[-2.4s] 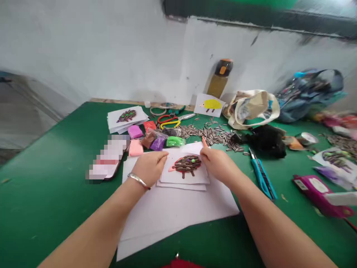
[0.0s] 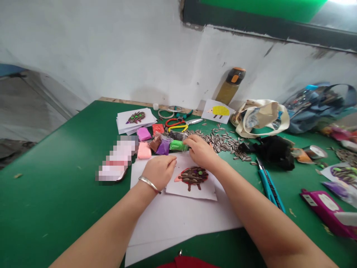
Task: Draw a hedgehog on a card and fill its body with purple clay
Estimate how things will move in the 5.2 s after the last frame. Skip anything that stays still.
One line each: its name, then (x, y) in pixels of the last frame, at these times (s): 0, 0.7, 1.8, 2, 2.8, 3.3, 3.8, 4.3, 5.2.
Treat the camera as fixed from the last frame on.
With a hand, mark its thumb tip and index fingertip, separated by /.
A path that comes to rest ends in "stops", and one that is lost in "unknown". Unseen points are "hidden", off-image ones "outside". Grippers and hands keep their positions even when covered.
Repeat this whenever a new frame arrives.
plastic packet of green clay: (178, 146) (181, 143) (183, 166) (182, 166) (183, 167) (184, 173) stops
left hand: (174, 160)/(177, 163) (176, 158)/(178, 145) (189, 170)/(181, 173) (188, 170)/(180, 174) (190, 171)/(185, 172) (195, 177)/(189, 180) (196, 175)/(191, 180) (195, 173)/(189, 179) (194, 171)/(190, 178)
right hand: (192, 148)/(183, 146) (193, 143)/(189, 147) (198, 164)/(192, 165) (195, 166)/(191, 165) (197, 163)/(188, 162) (196, 172)/(188, 170) (196, 173)/(189, 175) (195, 171)/(188, 174) (195, 172)/(194, 181)

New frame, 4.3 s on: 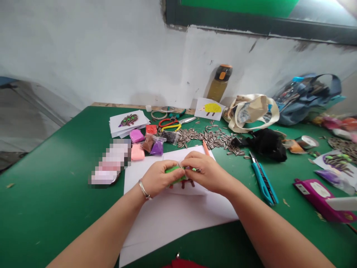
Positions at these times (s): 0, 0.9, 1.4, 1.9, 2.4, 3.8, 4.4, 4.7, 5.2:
plastic packet of green clay: (176, 173) (175, 174) (175, 173) (175, 173) (174, 173) (171, 166) (171, 165) (173, 168) (176, 175)
left hand: (186, 171)/(181, 178) (185, 169)/(182, 176) (185, 170)/(183, 175) (185, 169)/(181, 177) (182, 167)/(179, 174) (177, 159)/(176, 162) (178, 159)/(176, 163) (178, 159)/(177, 164) (184, 163)/(181, 174)
right hand: (186, 169)/(180, 172) (186, 170)/(185, 178) (187, 171)/(184, 175) (187, 171)/(185, 175) (185, 170)/(182, 175) (189, 157)/(184, 158) (190, 156)/(184, 155) (186, 164)/(183, 172) (183, 168)/(183, 177)

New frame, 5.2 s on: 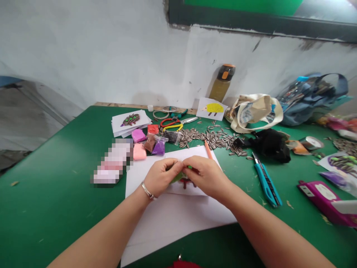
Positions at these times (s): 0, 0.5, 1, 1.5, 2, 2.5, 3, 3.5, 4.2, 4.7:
plastic packet of green clay: (178, 175) (173, 167) (169, 164) (169, 163) (168, 162) (168, 162) (168, 162) (169, 160) (172, 158) (176, 157)
left hand: (186, 163)/(183, 174) (178, 156)/(177, 163) (175, 153)/(175, 160) (173, 151)/(174, 158) (171, 150)/(172, 157) (171, 150)/(172, 157) (172, 150)/(172, 158) (171, 150)/(172, 155) (158, 144)/(174, 144) (141, 142)/(172, 144)
right hand: (186, 168)/(185, 177) (190, 159)/(185, 152) (193, 156)/(189, 152) (196, 152)/(189, 152) (197, 153)/(192, 150) (194, 155)/(190, 154) (191, 157)/(193, 160) (192, 154)/(193, 162) (169, 168)/(156, 159) (149, 200)/(155, 158)

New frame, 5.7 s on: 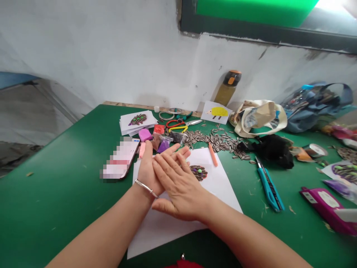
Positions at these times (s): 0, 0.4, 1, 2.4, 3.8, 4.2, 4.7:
left hand: (151, 141)/(180, 146) (147, 140)/(176, 144) (157, 143)/(185, 145) (149, 141)/(177, 142) (150, 142)/(178, 144) (144, 140)/(174, 141) (144, 139)/(173, 140)
right hand: (153, 205)/(156, 161) (151, 210)/(154, 163) (155, 198)/(160, 157) (151, 216)/(151, 167) (152, 207)/(154, 165) (149, 218)/(149, 170) (151, 215)/(150, 169)

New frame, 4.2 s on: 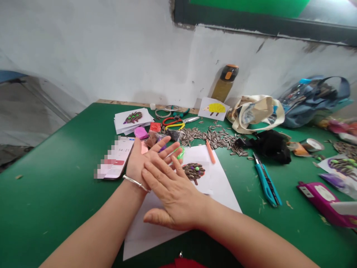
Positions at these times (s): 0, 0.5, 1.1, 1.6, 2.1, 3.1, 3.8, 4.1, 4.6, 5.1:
plastic packet of green clay: (180, 155) (180, 155) (180, 155) (180, 155) (176, 154) (171, 143) (175, 144) stops
left hand: (139, 139)/(170, 139) (138, 138)/(170, 138) (142, 138)/(172, 141) (149, 140)/(171, 145) (161, 148)/(164, 148) (155, 145)/(159, 147) (161, 144)/(176, 150) (160, 143)/(168, 147) (169, 147)/(169, 151) (173, 160)/(176, 161)
right hand: (143, 220)/(144, 170) (146, 216)/(145, 168) (151, 202)/(152, 161) (150, 206)/(148, 166) (179, 156)/(175, 151) (170, 138)/(173, 135) (167, 168)/(167, 173) (184, 153)/(180, 158) (181, 162)/(180, 167) (186, 165)/(178, 166)

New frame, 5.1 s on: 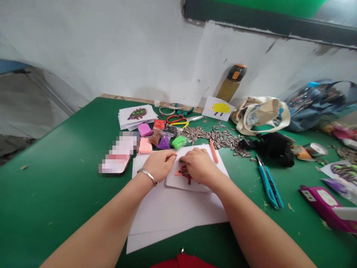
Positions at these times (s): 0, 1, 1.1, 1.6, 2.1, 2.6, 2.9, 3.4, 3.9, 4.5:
left hand: (177, 158)/(180, 159) (179, 167)/(177, 176) (180, 167)/(176, 175) (178, 167)/(176, 170) (178, 167)/(175, 171) (178, 167)/(177, 169) stops
right hand: (189, 163)/(181, 163) (190, 166)/(188, 170) (189, 167)/(187, 170) (190, 165)/(187, 167) (190, 164)/(179, 162) (192, 164)/(183, 166) (192, 164)/(183, 166) (192, 165)/(187, 170) (192, 165)/(185, 167) (191, 165)/(183, 164)

